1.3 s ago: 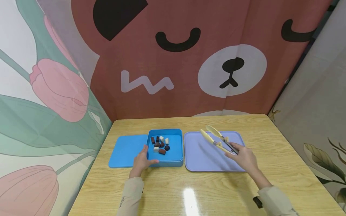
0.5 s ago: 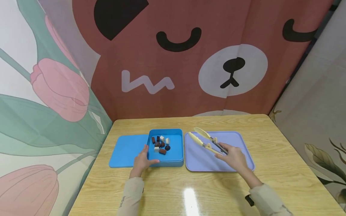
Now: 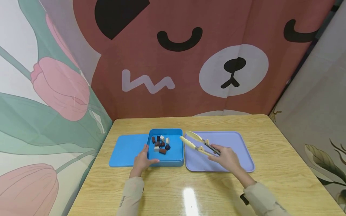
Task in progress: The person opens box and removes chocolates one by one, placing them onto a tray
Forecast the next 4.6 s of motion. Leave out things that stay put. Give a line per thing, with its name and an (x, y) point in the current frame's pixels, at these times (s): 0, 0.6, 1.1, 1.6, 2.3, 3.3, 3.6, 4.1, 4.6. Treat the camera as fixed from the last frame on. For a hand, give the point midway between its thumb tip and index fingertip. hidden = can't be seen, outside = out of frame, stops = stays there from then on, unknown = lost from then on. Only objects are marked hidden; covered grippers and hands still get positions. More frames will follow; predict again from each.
yellow-tipped tongs: (202, 145) (192, 148) (185, 151) (181, 152) (177, 152) (176, 152) stops
right hand: (211, 151) (201, 153) (194, 156) (189, 156) (186, 156) (183, 156) (183, 156) (185, 161) (185, 160)

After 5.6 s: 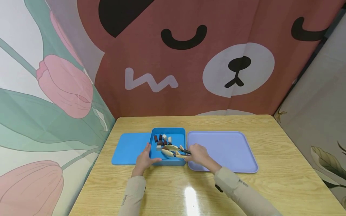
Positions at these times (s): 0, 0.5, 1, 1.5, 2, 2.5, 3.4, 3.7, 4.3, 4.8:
yellow-tipped tongs: (178, 152) (179, 150) (185, 146) (190, 144) (196, 141) (203, 140) (205, 142) stops
brown rectangular chocolate: (164, 148) (164, 145) (170, 139) (175, 136) (182, 133) (190, 132) (194, 135) stops
right hand: (189, 160) (190, 160) (195, 155) (199, 152) (205, 148) (211, 148) (214, 151) stops

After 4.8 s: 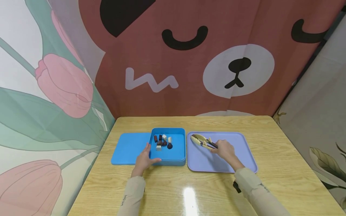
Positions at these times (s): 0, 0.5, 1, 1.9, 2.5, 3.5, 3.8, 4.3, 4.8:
yellow-tipped tongs: (205, 143) (205, 143) (206, 142) (201, 136) (195, 139) (185, 144) (183, 147) (181, 149) (177, 151)
right hand: (214, 151) (214, 152) (215, 151) (209, 144) (202, 147) (193, 152) (191, 153) (190, 159) (185, 157)

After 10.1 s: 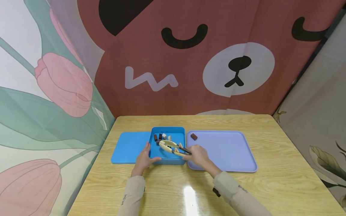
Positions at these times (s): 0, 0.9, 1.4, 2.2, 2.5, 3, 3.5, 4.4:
yellow-tipped tongs: (176, 149) (186, 145) (193, 144) (204, 142) (209, 142) (214, 143) stops
white square chocolate: (162, 142) (170, 137) (177, 134) (190, 131) (195, 132) (201, 133) (203, 134) (204, 135)
right hand: (185, 156) (194, 155) (200, 153) (212, 150) (217, 151) (222, 151) stops

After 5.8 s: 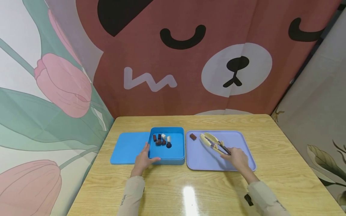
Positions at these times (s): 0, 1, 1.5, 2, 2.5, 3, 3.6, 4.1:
yellow-tipped tongs: (217, 145) (209, 142) (203, 141) (195, 142) (187, 146) (184, 147) (181, 148) (180, 148)
right hand: (225, 153) (218, 150) (211, 149) (203, 152) (198, 156) (194, 157) (191, 157) (190, 156)

